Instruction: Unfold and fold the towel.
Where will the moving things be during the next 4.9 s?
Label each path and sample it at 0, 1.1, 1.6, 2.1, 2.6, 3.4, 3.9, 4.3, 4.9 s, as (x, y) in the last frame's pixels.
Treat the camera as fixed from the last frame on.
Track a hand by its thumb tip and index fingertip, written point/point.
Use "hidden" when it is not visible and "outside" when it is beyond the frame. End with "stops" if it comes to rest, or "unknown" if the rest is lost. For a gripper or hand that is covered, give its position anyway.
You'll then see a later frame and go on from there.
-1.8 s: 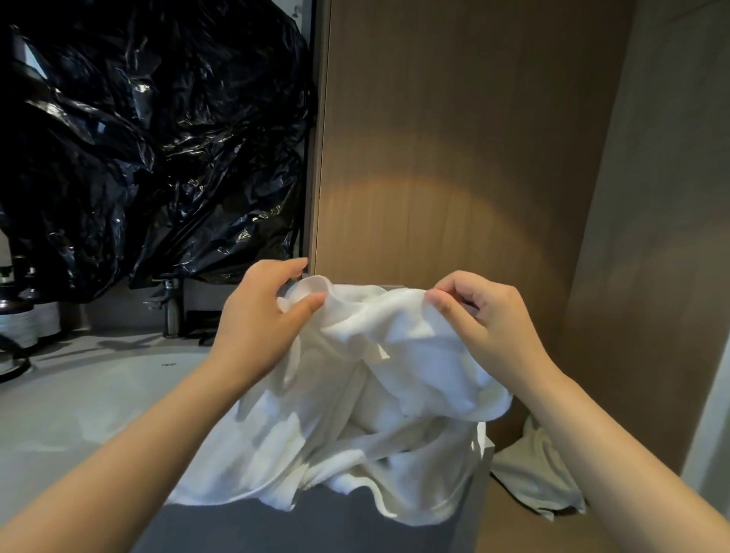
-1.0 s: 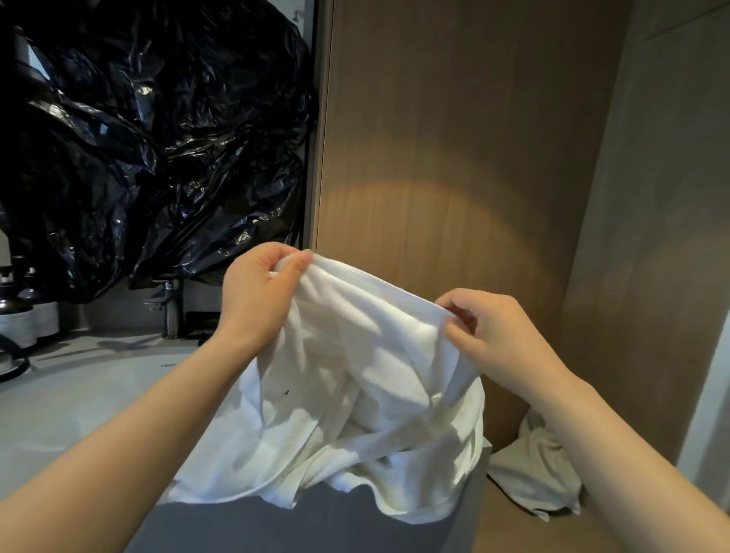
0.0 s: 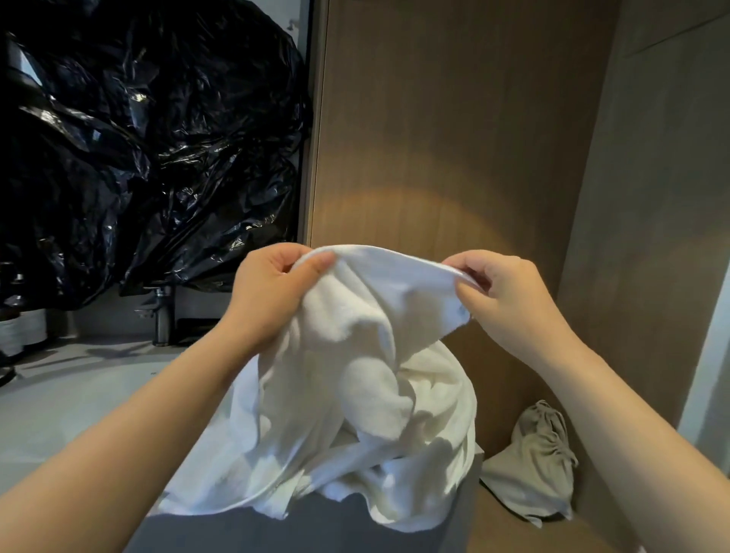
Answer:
white terry towel: (336, 365) (310, 412) (313, 413) (322, 425) (323, 426) (290, 393) (269, 406) (272, 409) (297, 435)
left hand: (329, 252)/(318, 278) (255, 338)/(259, 348) (289, 305)/(304, 302) (316, 334)/(335, 335) (305, 329)/(334, 341) (264, 258)/(292, 270) (280, 240)/(293, 275) (279, 216)/(289, 250) (297, 211)/(308, 232)
right hand: (444, 274)/(432, 276) (349, 313)/(334, 309) (327, 310)/(350, 331) (324, 329)/(335, 330) (319, 325)/(325, 327) (314, 284)/(308, 290) (307, 277)/(304, 295) (322, 261)/(334, 298) (369, 307)/(376, 332)

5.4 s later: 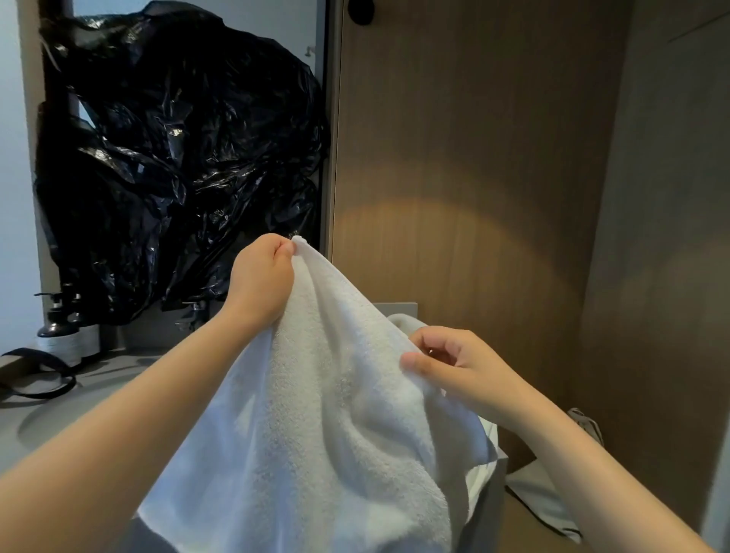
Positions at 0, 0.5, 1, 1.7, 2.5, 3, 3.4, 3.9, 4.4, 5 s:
white terry towel: (325, 428) (363, 418) (351, 416) (346, 431) (331, 450) (346, 446) (372, 437) (366, 426) (360, 408) (366, 452)
left hand: (279, 240)/(288, 258) (270, 266)/(276, 287) (293, 268)/(260, 301) (338, 293)/(331, 268) (332, 291)/(330, 298) (323, 293)/(321, 300) (344, 289)/(339, 298) (334, 289)/(329, 297) (321, 277)/(318, 283) (389, 366)/(379, 355)
right hand: (399, 355)/(406, 371) (425, 297)/(430, 309) (408, 297)/(421, 317) (381, 300)/(386, 309) (427, 374)/(410, 354) (456, 325)/(450, 331) (448, 301)/(454, 310) (442, 292)/(456, 302) (438, 295)/(449, 304) (437, 315)/(443, 301)

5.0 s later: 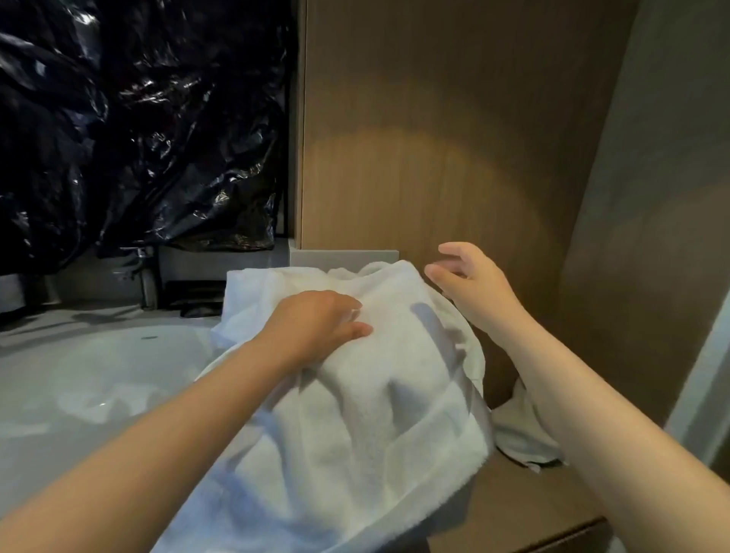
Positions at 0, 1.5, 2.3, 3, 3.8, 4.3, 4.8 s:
white terry towel: (342, 416) (333, 440) (333, 446) (330, 450) (337, 467) (327, 466) (313, 423)
left hand: (369, 322)/(358, 309) (342, 312)/(321, 330) (330, 312)/(317, 328) (320, 317)/(309, 332) (318, 319)/(310, 334) (302, 311)/(292, 319) (246, 276)/(241, 281)
right hand: (426, 263)/(433, 246) (477, 387)/(472, 393) (506, 464)/(499, 454) (565, 488)/(584, 515) (574, 534)/outside (459, 406)/(455, 411) (365, 296)/(368, 301)

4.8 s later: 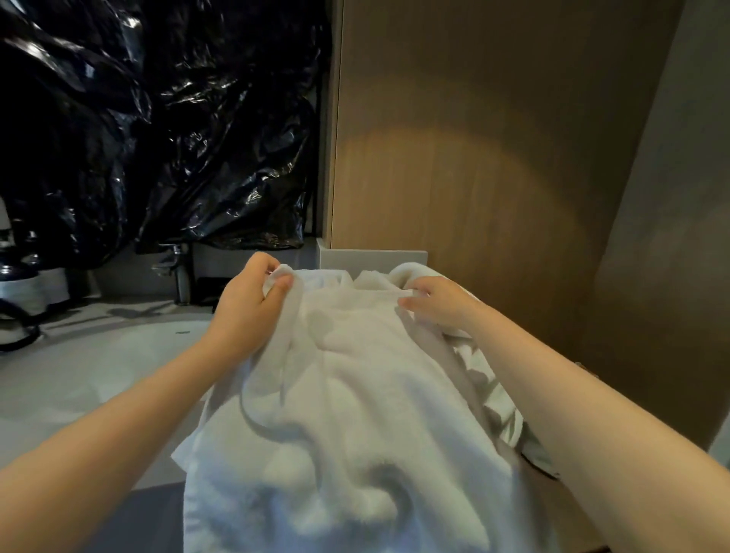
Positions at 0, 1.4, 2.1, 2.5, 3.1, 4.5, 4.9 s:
white terry towel: (348, 422) (342, 423) (365, 379) (400, 352) (453, 353) (424, 389) (441, 391)
left hand: (284, 273)/(279, 278) (337, 269)/(354, 258) (382, 290)/(365, 304) (346, 275)/(301, 302) (346, 215)/(303, 239) (298, 300)/(294, 309) (297, 285)/(292, 278)
right hand: (399, 296)/(401, 301) (361, 272)/(358, 277) (452, 157)/(469, 205) (526, 96)/(544, 154) (629, 69)/(661, 130) (569, 211)/(574, 252) (643, 184)/(632, 237)

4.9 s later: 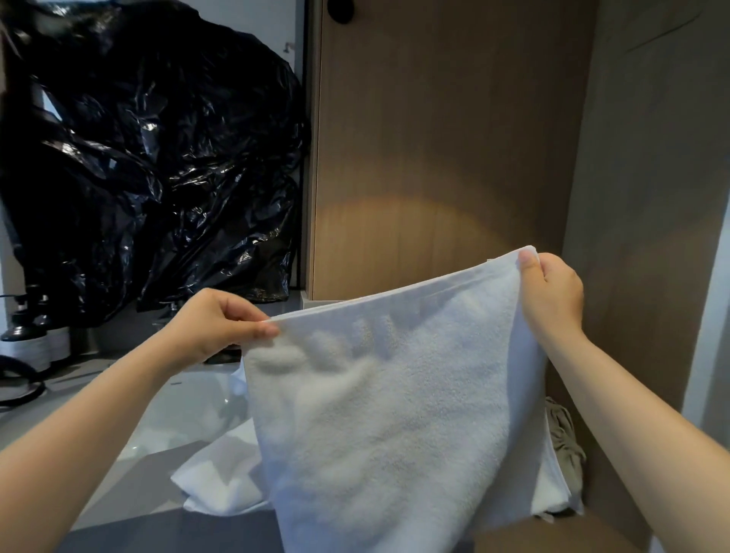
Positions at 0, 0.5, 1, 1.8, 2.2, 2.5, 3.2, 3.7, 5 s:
white terry towel: (394, 410) (401, 409) (384, 407) (352, 416) (333, 410) (335, 411) (355, 410) (404, 389) (363, 395)
left hand: (281, 331)/(277, 326) (273, 298)/(273, 307) (250, 279)/(235, 297) (276, 309)/(283, 316) (288, 302)/(287, 298) (308, 305)/(297, 292) (323, 353)/(312, 375) (257, 331)/(243, 353) (263, 287)/(264, 289)
right hand: (529, 248)/(529, 286) (555, 228)/(556, 273) (521, 251)/(528, 294) (415, 313)/(422, 295) (316, 299)/(305, 290) (325, 284)/(324, 298) (403, 217)/(403, 239) (507, 196)/(499, 221) (489, 280)/(488, 294)

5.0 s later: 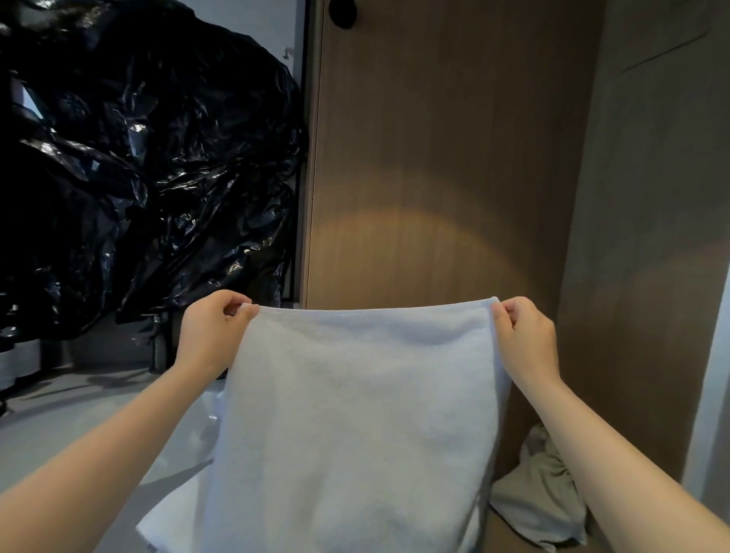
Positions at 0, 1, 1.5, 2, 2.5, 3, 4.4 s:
white terry towel: (359, 428) (344, 480) (327, 508) (328, 485) (322, 481) (344, 471) (330, 414)
left hand: (252, 304)/(253, 306) (348, 297)/(347, 294) (360, 323)/(366, 314) (349, 318)/(354, 305) (349, 324)/(352, 310) (373, 360)/(358, 363) (283, 350)/(294, 351)
right hand: (497, 301)/(496, 316) (405, 305)/(414, 339) (397, 331)/(390, 340) (368, 330)/(387, 334) (362, 327)/(376, 332) (369, 285)/(394, 294) (432, 273)/(441, 297)

